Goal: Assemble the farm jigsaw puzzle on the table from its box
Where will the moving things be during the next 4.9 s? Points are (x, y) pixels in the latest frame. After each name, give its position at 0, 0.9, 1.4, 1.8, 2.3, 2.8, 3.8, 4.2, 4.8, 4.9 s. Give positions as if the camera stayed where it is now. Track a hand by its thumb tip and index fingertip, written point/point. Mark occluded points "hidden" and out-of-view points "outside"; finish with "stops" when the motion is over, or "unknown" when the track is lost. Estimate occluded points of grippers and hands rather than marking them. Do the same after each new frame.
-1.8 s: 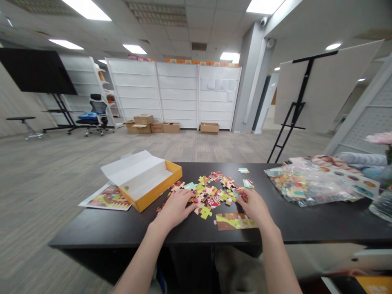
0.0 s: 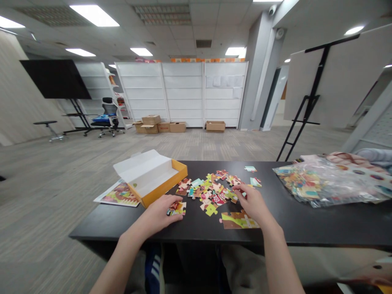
lime green and cream puzzle piece: (178, 208) (178, 208) (178, 208) (178, 208) (171, 215) (167, 215) stops
brown and pink corner puzzle piece: (182, 192) (182, 192) (182, 192) (182, 192) (182, 192) (177, 199) (209, 214) (213, 219) (214, 214) (210, 218)
left hand: (181, 214)/(183, 201) (193, 190)/(191, 181) (214, 195)/(220, 186) (180, 199)/(182, 191) (173, 208)/(177, 205) (180, 202)/(176, 201) (207, 219)/(211, 210) (209, 228)/(216, 219) (212, 221)/(216, 213) (209, 224)/(214, 215)
right hand: (237, 191)/(232, 191) (235, 192)/(232, 192) (236, 194)/(232, 194) (233, 192)/(229, 194) (232, 192)/(229, 193) (224, 196)/(222, 195) (230, 212)/(229, 209) (230, 216)/(228, 211) (234, 211)/(230, 207) (233, 211)/(231, 207)

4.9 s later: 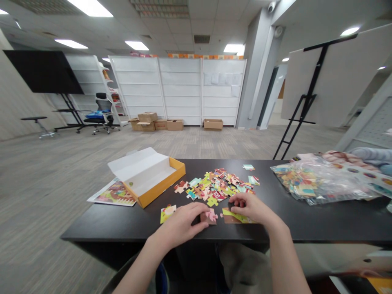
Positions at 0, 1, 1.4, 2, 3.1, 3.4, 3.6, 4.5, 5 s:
brown and pink corner puzzle piece: (209, 217) (200, 218) stops
mint and green puzzle piece: (195, 182) (195, 182) (195, 182) (195, 182) (192, 179) (191, 179) (186, 187) hidden hidden
left hand: (208, 222)/(213, 214) (202, 204)/(204, 197) (200, 197)/(198, 191) (189, 199)/(189, 187) (195, 186)/(198, 181) (190, 184)/(192, 181) (186, 191)/(187, 188) (190, 190)/(190, 187) (196, 193)/(195, 190)
right hand: (232, 209)/(229, 205) (226, 191)/(226, 187) (220, 192)/(217, 190) (227, 187)/(224, 187) (218, 192)/(216, 194) (219, 191)/(217, 192) (215, 184)/(212, 186) (197, 187)/(200, 186) (207, 193)/(206, 188)

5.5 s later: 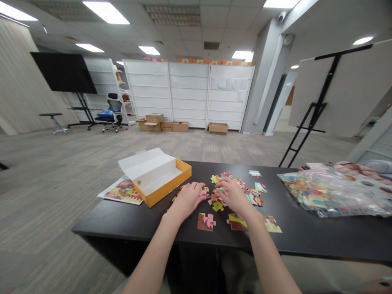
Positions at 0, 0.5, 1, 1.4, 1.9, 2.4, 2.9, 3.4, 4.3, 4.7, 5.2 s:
lime green and cream puzzle piece: (174, 214) (174, 214) (174, 214) (174, 214) (174, 214) (174, 214) (174, 214) (174, 214) (178, 217) (192, 214) (208, 208)
brown and pink corner puzzle piece: (206, 222) (206, 222) (207, 224) (209, 224) (212, 222) (214, 223) (215, 221) (212, 222) stops
pink pig edge puzzle piece: (204, 194) (224, 221) (222, 224) (222, 223) (225, 221) stops
left hand: (204, 195)/(206, 187) (211, 236)/(212, 211) (214, 234)/(216, 222) (217, 233)/(217, 224) (216, 228)/(217, 225) (221, 228)/(221, 225) (223, 228)/(223, 223) (217, 217)/(216, 210) (177, 224)/(178, 213) (190, 221)/(190, 212) (204, 213)/(204, 212)
right hand: (218, 190)/(215, 190) (220, 216)/(223, 217) (218, 219)/(226, 218) (220, 219)/(222, 218) (230, 217)/(231, 215) (228, 215)/(228, 216) (227, 221)/(227, 217) (225, 208)/(222, 206) (208, 221)/(205, 211) (210, 226)/(205, 214) (219, 212)/(213, 210)

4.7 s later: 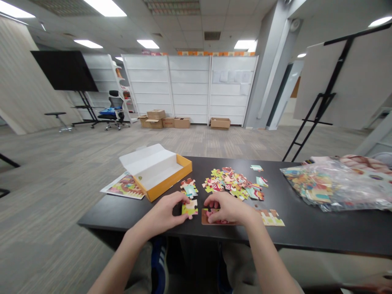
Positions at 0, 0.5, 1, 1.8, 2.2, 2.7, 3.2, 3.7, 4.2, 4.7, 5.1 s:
lime green and cream puzzle piece: (190, 208) (206, 203) (210, 202) (194, 202) stops
pale teal and red puzzle piece: (262, 182) (262, 182) (262, 182) (262, 182) (262, 182) (262, 182) (272, 185) (272, 194) (276, 196) (266, 188) (249, 182)
left hand: (190, 215)/(190, 206) (204, 208)/(204, 206) (201, 205)/(208, 211) (214, 222)/(217, 216) (216, 222)/(213, 218) (239, 229)/(237, 220) (236, 229)/(232, 224) (226, 229)/(224, 225) (222, 229)/(221, 225) (225, 225)/(223, 219) (211, 191)/(212, 183)
right hand: (210, 220)/(205, 208) (219, 206)/(214, 204) (219, 207)/(213, 209) (246, 182)/(243, 184) (263, 184)/(260, 187) (274, 187)/(269, 187) (272, 190)/(270, 192) (270, 198)/(273, 193) (272, 199)/(278, 192) (271, 185)/(271, 186) (254, 182)/(252, 181)

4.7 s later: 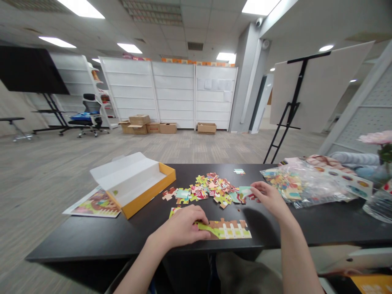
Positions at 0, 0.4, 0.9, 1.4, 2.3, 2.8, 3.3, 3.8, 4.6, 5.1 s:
pale teal and red puzzle piece: (246, 192) (230, 188) (195, 195) (159, 208) (156, 209) stops
brown and peach puzzle piece: (169, 194) (169, 194) (169, 194) (169, 194) (170, 193) (185, 189) (210, 195) (225, 209) (220, 211) (214, 201)
left hand: (208, 235)/(207, 229) (194, 200)/(195, 191) (195, 203)/(195, 189) (161, 210)/(157, 208) (168, 197)/(167, 191) (185, 193)/(182, 196) (210, 210)/(208, 208) (218, 225)/(218, 218) (218, 226)/(216, 218) (211, 207)/(212, 198)
right hand: (251, 189)/(251, 189) (236, 187)/(234, 186) (208, 191)/(205, 190) (225, 190)/(226, 186) (223, 192)/(222, 187) (219, 189)/(217, 186) (217, 196)/(216, 191) (229, 206)/(229, 204) (224, 215)/(223, 208) (219, 201)/(221, 200)

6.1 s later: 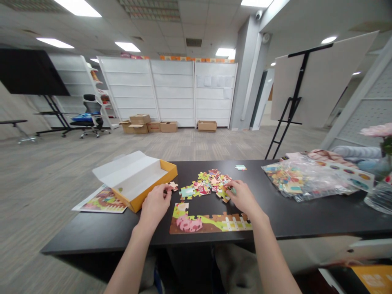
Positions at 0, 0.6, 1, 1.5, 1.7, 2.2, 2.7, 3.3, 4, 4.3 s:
teal and orange puzzle piece: hidden hidden hidden (237, 188) (237, 188) (243, 190) (250, 189) (265, 192) stops
left hand: (169, 191)/(170, 190) (185, 198)/(186, 197) (197, 188)/(197, 185) (196, 189)/(193, 184) (196, 189)/(192, 184) (193, 186)/(187, 182) (192, 190)/(191, 185) (181, 192)/(179, 186) (184, 190)/(183, 184) (177, 186)/(179, 177)
right hand: (229, 190)/(226, 187) (227, 189)/(226, 188) (230, 189)/(227, 189) (233, 187)/(231, 186) (244, 185)/(244, 183) (239, 195)/(241, 188) (252, 186)/(252, 186) (263, 189)/(263, 188) (219, 192)/(218, 187) (219, 191)/(220, 192)

